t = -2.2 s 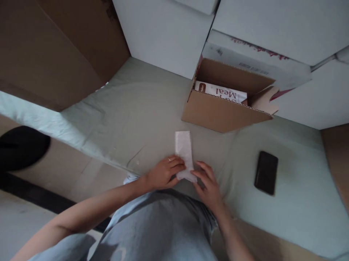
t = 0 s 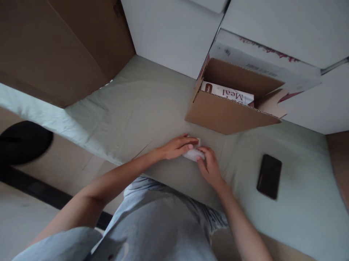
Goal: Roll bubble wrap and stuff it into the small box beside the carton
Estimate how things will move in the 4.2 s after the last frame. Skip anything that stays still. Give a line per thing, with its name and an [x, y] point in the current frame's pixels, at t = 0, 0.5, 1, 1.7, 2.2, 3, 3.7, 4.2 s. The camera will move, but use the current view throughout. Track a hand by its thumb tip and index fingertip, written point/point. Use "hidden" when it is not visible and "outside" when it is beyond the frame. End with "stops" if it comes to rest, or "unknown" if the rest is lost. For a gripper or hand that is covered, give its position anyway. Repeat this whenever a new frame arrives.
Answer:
bubble wrap sheet: [194, 152] [193, 144] [194, 140] [206, 168] [336, 101] [265, 116] [262, 123] [258, 126]
small brown cardboard box with Su-per Meal pack: [232, 100] [232, 100] [232, 100] [232, 100] [232, 100] [236, 108] [237, 108] [234, 112]
left hand: [193, 149]/[200, 143] [195, 141]/[198, 131] [195, 148]/[188, 131] [197, 174]/[215, 154] [238, 115]/[243, 97] [228, 120]/[225, 125] [228, 119]/[226, 125] [231, 129]/[233, 127]
right hand: [198, 157]/[196, 148] [194, 157]/[195, 143] [196, 153]/[198, 140] [209, 175]/[211, 155] [326, 111]/[334, 108] [270, 113]/[273, 114] [272, 118]/[265, 118] [293, 122]/[290, 114]

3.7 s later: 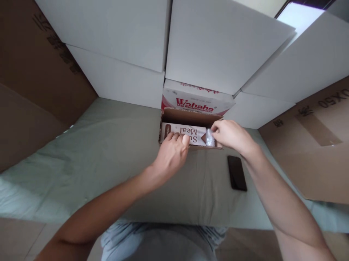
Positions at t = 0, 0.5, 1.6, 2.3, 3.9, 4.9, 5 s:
bubble wrap sheet: [210, 137] [208, 140] [201, 152] [206, 130] hidden [182, 187] [177, 185]
small brown cardboard box with Su-per Meal pack: [191, 130] [190, 133] [174, 147] [187, 129] stops
left hand: [184, 143]/[185, 147] [188, 151]/[189, 148] [152, 164]/[147, 151] [162, 146]/[159, 128] [180, 160]/[183, 162] [172, 164]/[170, 168] [164, 163]/[163, 165]
right hand: [213, 133]/[211, 133] [224, 134]/[223, 128] [228, 173]/[206, 154] [225, 129]/[227, 119] unknown

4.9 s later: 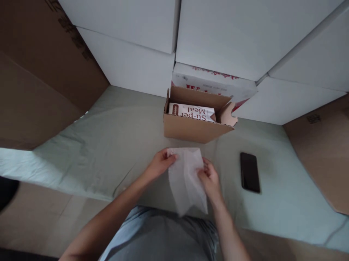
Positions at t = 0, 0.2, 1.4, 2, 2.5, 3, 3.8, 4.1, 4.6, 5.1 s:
bubble wrap sheet: [187, 179] [182, 176] [184, 171] [182, 168] [183, 166] [184, 163] [184, 163] [184, 165] [183, 163] [181, 161]
left hand: [178, 155]/[176, 158] [170, 154]/[169, 156] [177, 172]/[178, 155] [164, 195]/[172, 179] [163, 178]/[167, 174] [161, 168]/[163, 156] [165, 180]/[170, 168] [162, 176]/[168, 171] [162, 163]/[164, 162] [162, 157]/[160, 147]
right hand: [198, 169]/[198, 160] [204, 170]/[209, 157] [191, 177]/[196, 163] [193, 186]/[192, 170] [204, 187]/[200, 182] [202, 177]/[203, 166] [202, 172]/[199, 168] [197, 185]/[199, 170] [205, 172]/[208, 163] [200, 164]/[199, 158]

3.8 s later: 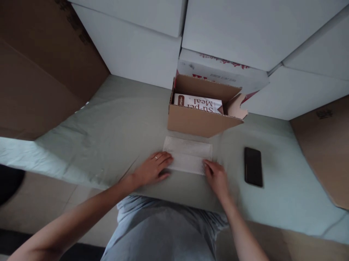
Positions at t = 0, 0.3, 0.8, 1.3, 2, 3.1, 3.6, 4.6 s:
bubble wrap sheet: [188, 156] [187, 158] [187, 156] [185, 154] [181, 152] [176, 154] stops
left hand: [169, 173]/[174, 161] [166, 169]/[172, 164] [166, 156]/[168, 155] [166, 150]/[164, 140] [183, 167]/[187, 156] [177, 169]/[181, 159] [175, 161]/[180, 156] [176, 154]/[173, 139]
right hand: [207, 166]/[203, 161] [201, 178]/[203, 164] [209, 166]/[212, 157] [204, 158]/[203, 151] [201, 162]/[199, 157] [183, 166]/[181, 158] [186, 170]/[176, 161] [184, 153]/[181, 143]

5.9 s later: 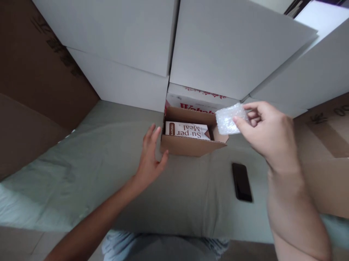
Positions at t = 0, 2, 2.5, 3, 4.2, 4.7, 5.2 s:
bubble wrap sheet: [231, 120] [221, 157] [207, 153] [208, 141] [231, 130] [215, 174] [181, 187]
small brown cardboard box with Su-per Meal pack: [194, 133] [198, 154] [180, 145] [191, 139] [193, 134] stops
left hand: [168, 150]/[162, 129] [161, 168]/[162, 153] [158, 166]/[153, 147] [161, 157]/[150, 138] [185, 139]/[186, 142] [181, 197]/[188, 184] [177, 192]/[184, 191]
right hand: [231, 121]/[235, 113] [208, 177]/[211, 165] unknown

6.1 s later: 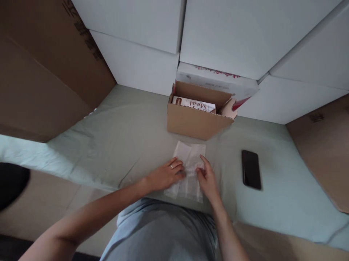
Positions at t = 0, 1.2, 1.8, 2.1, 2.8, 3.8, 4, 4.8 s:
bubble wrap sheet: [187, 170] [184, 164] [186, 164] [186, 159] [185, 157] [185, 157] [187, 156] [187, 162]
left hand: [175, 177]/[184, 176] [186, 160]/[187, 146] [162, 180]/[170, 177] [166, 173]/[170, 171] [165, 161]/[165, 153] [170, 171]/[176, 161] [169, 167]/[175, 161] [166, 161]/[165, 150]
right hand: [199, 169]/[200, 156] [189, 159]/[191, 148] [194, 197]/[195, 175] [205, 186]/[200, 179] [202, 170]/[206, 161] [203, 168]/[201, 163] [201, 174]/[202, 163] [207, 167]/[213, 157]

